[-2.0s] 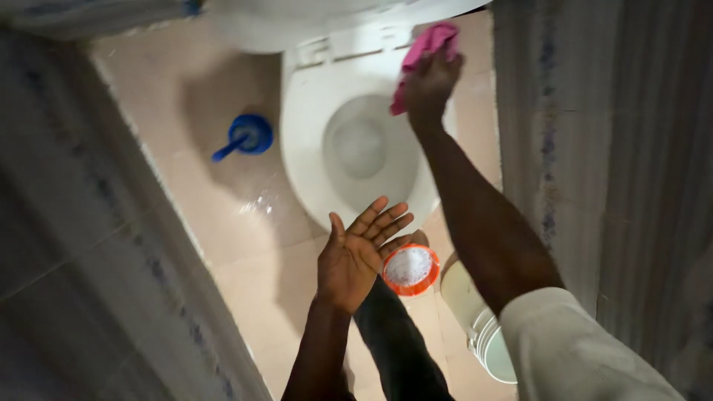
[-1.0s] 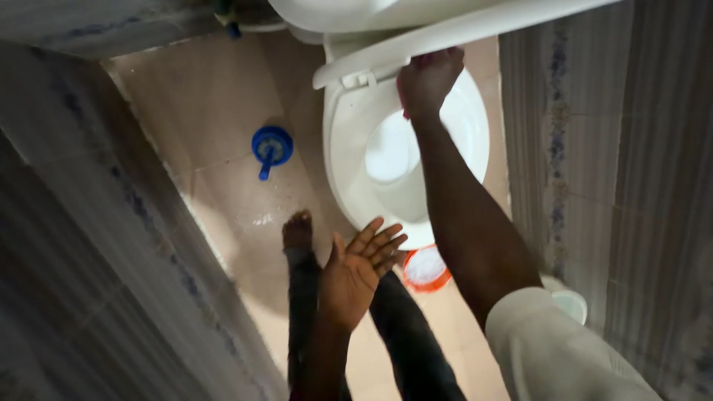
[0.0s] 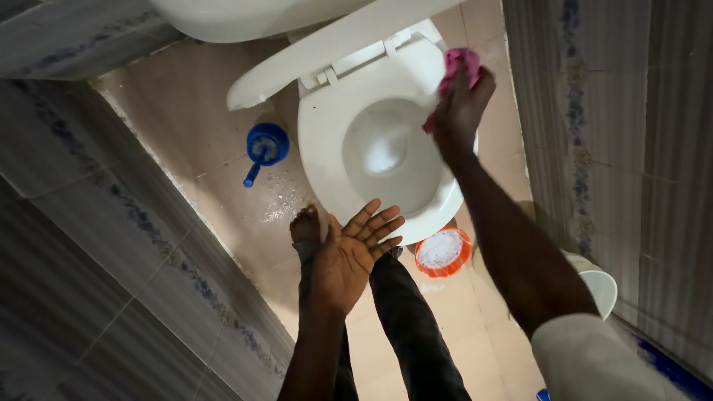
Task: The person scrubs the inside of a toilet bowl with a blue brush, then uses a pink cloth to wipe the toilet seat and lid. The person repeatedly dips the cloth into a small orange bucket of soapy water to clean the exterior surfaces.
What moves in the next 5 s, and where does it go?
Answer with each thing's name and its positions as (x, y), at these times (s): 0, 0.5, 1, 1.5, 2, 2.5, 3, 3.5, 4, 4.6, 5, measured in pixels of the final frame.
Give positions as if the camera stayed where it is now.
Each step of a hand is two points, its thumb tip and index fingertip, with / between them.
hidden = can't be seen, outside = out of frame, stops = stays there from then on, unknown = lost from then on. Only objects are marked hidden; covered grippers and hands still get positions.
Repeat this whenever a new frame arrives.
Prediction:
pink cloth: (457, 74) (428, 92) (401, 109) (423, 91) (431, 43) (378, 74) (360, 103) (462, 172) (457, 182) (354, 209) (319, 150)
left hand: (329, 218)/(381, 203) (309, 212)/(362, 191) (302, 205)/(357, 188) (291, 208)/(346, 185) (305, 131)/(334, 110) (273, 209)/(302, 178) (277, 241)/(312, 209) (333, 267)/(367, 246) (352, 277)/(385, 258) (312, 292)/(362, 264) (284, 308)/(332, 279)
right hand: (455, 80)/(460, 64) (349, 83)/(372, 52) (356, 94)/(369, 80) (356, 60)/(392, 22) (390, 57)/(447, 15) (373, 89)/(381, 61) (346, 133)/(361, 103) (433, 187)/(473, 164) (448, 190)/(463, 166) (343, 209)/(345, 196) (333, 165)/(329, 141)

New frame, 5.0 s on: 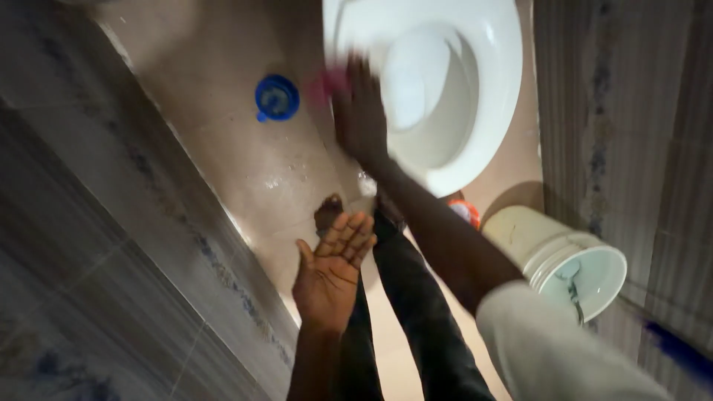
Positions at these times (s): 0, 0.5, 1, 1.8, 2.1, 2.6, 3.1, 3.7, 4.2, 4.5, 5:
pink cloth: (332, 85) (500, 139) (369, 13) (500, 132) (585, 122) outside (534, 223) (452, 207) (446, 232) (449, 219) (439, 218)
white toilet seat: (427, 91) (427, 91) (427, 91) (432, 72) (475, 48) outside (393, 113) stops
left hand: (297, 241)/(348, 213) (349, 250)/(404, 231) (332, 254)/(381, 236) (321, 221)/(393, 197) (313, 256)/(415, 235) (473, 195)/(623, 144) (472, 78)/(484, 78) (462, 210)/(457, 211) (440, 212)/(440, 213) stops
right hand: (347, 102)/(343, 74) (484, 149)/(515, 134) (398, 31)/(403, 3) (493, 139)/(512, 128) (606, 103)/(598, 77) outside (548, 224)/(536, 216) (448, 218)/(451, 211) (457, 237)/(457, 234) (456, 222)/(455, 224) (440, 219)/(446, 212)

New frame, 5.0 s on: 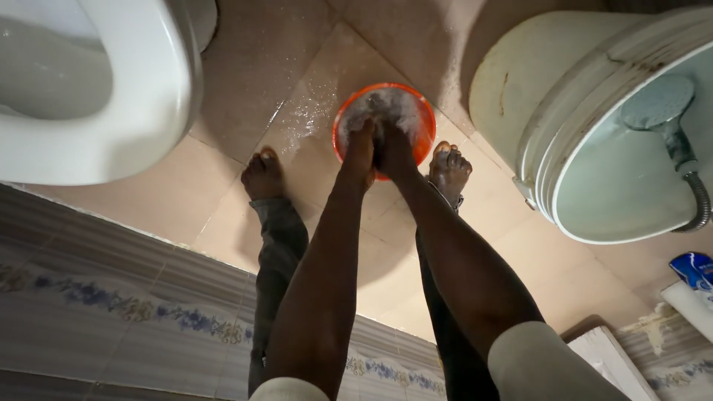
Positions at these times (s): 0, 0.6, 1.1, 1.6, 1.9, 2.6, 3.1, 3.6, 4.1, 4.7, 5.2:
pink cloth: (378, 131) (376, 156) (389, 117) (397, 160) (388, 137) hidden hidden (406, 157) hidden hidden hidden
white toilet seat: (50, 61) (50, 61) (50, 61) (50, 61) (50, 61) (50, 61) (50, 61) outside hidden hidden hidden
left hand: (370, 117)/(382, 114) (372, 126)/(384, 128) (377, 133)/(378, 115) (421, 167)/(405, 152) (407, 138)/(393, 108) (413, 96)/(409, 105) (397, 113)/(396, 106) (111, 135)/(150, 108) unknown
right hand: (375, 135)/(381, 118) (363, 159)/(368, 147) (383, 129)/(381, 119) (418, 148)/(404, 145) (412, 144)/(391, 134) (389, 144)/(386, 138) (382, 155)/(390, 140) (383, 174)/(394, 178) unknown

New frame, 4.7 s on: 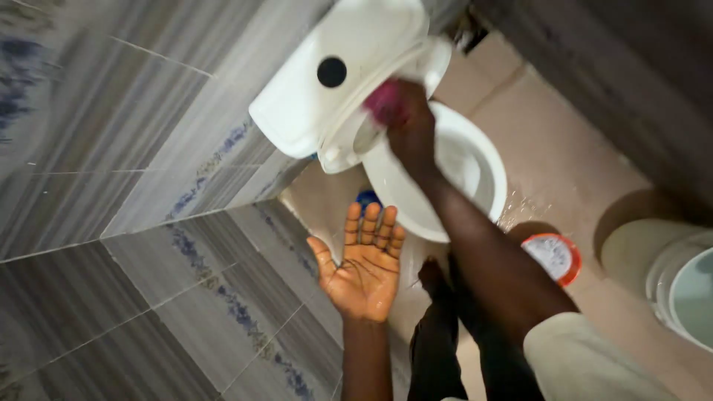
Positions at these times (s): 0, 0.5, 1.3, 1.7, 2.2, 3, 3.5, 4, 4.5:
pink cloth: (385, 102) (378, 121) (436, 63) (442, 72) (354, 183) (347, 211) (361, 191) (362, 184) (386, 167)
left hand: (310, 245)/(357, 212) (313, 234)/(353, 198) (360, 227)/(406, 208) (354, 237)/(397, 219) (355, 240)/(393, 218) (363, 290)/(392, 258) (366, 304)/(398, 272) (368, 297)/(398, 267) (366, 293)/(397, 263)
right hand: (392, 103)/(397, 90) (399, 123)/(396, 107) (425, 77)/(433, 59) (436, 71)/(438, 53) (384, 145)/(389, 130) (338, 207)/(328, 205) (360, 194)/(353, 189) (361, 187)/(356, 176) (401, 162)/(397, 149)

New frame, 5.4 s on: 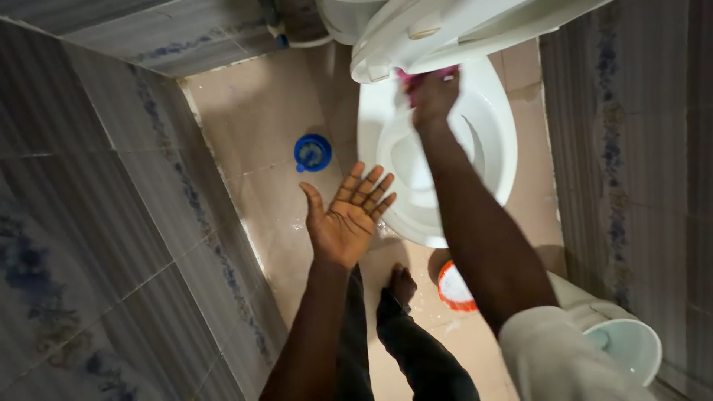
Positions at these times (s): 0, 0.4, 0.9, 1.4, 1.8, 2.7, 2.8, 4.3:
pink cloth: (421, 80) (385, 80) (410, 78) (503, 67) (562, 22) outside outside outside
left hand: (303, 187)/(365, 167) (282, 186)/(338, 160) (284, 182)/(341, 160) (294, 179)/(353, 162) (314, 167)/(371, 155) (332, 135)/(399, 126) (332, 135)/(398, 125) (340, 148)/(409, 142)
right hand: (429, 60)/(430, 58) (394, 73)/(387, 76) (422, 59)/(427, 61) (519, 28)/(515, 20) outside outside outside outside

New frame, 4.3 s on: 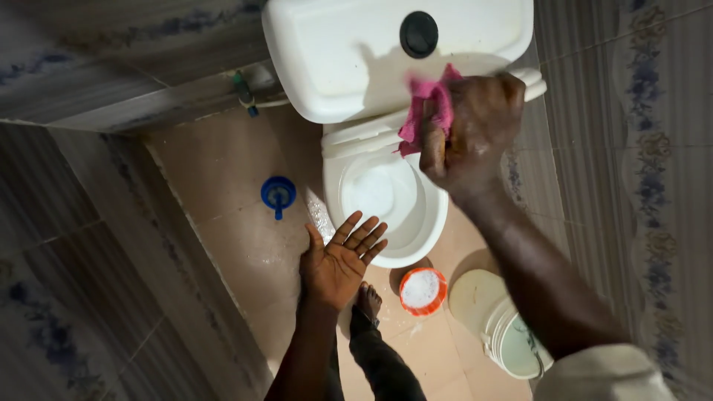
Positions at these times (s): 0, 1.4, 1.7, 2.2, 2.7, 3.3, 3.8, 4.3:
pink cloth: (427, 109) (404, 116) (339, 135) (322, 149) (376, 119) (307, 164) (373, 120) (510, 59)
left hand: (306, 223)/(360, 212) (289, 269)/(334, 238) (282, 288)/(324, 253) (275, 291)/(316, 261) (271, 295)/(315, 266) (268, 294)/(311, 266) (296, 278)/(342, 254) (315, 274)/(361, 251)
right hand: (461, 95)/(462, 77) (401, 104)/(398, 93) (335, 124)/(334, 116) (340, 142)/(329, 144) (381, 95)/(385, 84) (319, 169)/(308, 151) (367, 113)/(383, 80) (505, 74)/(520, 39)

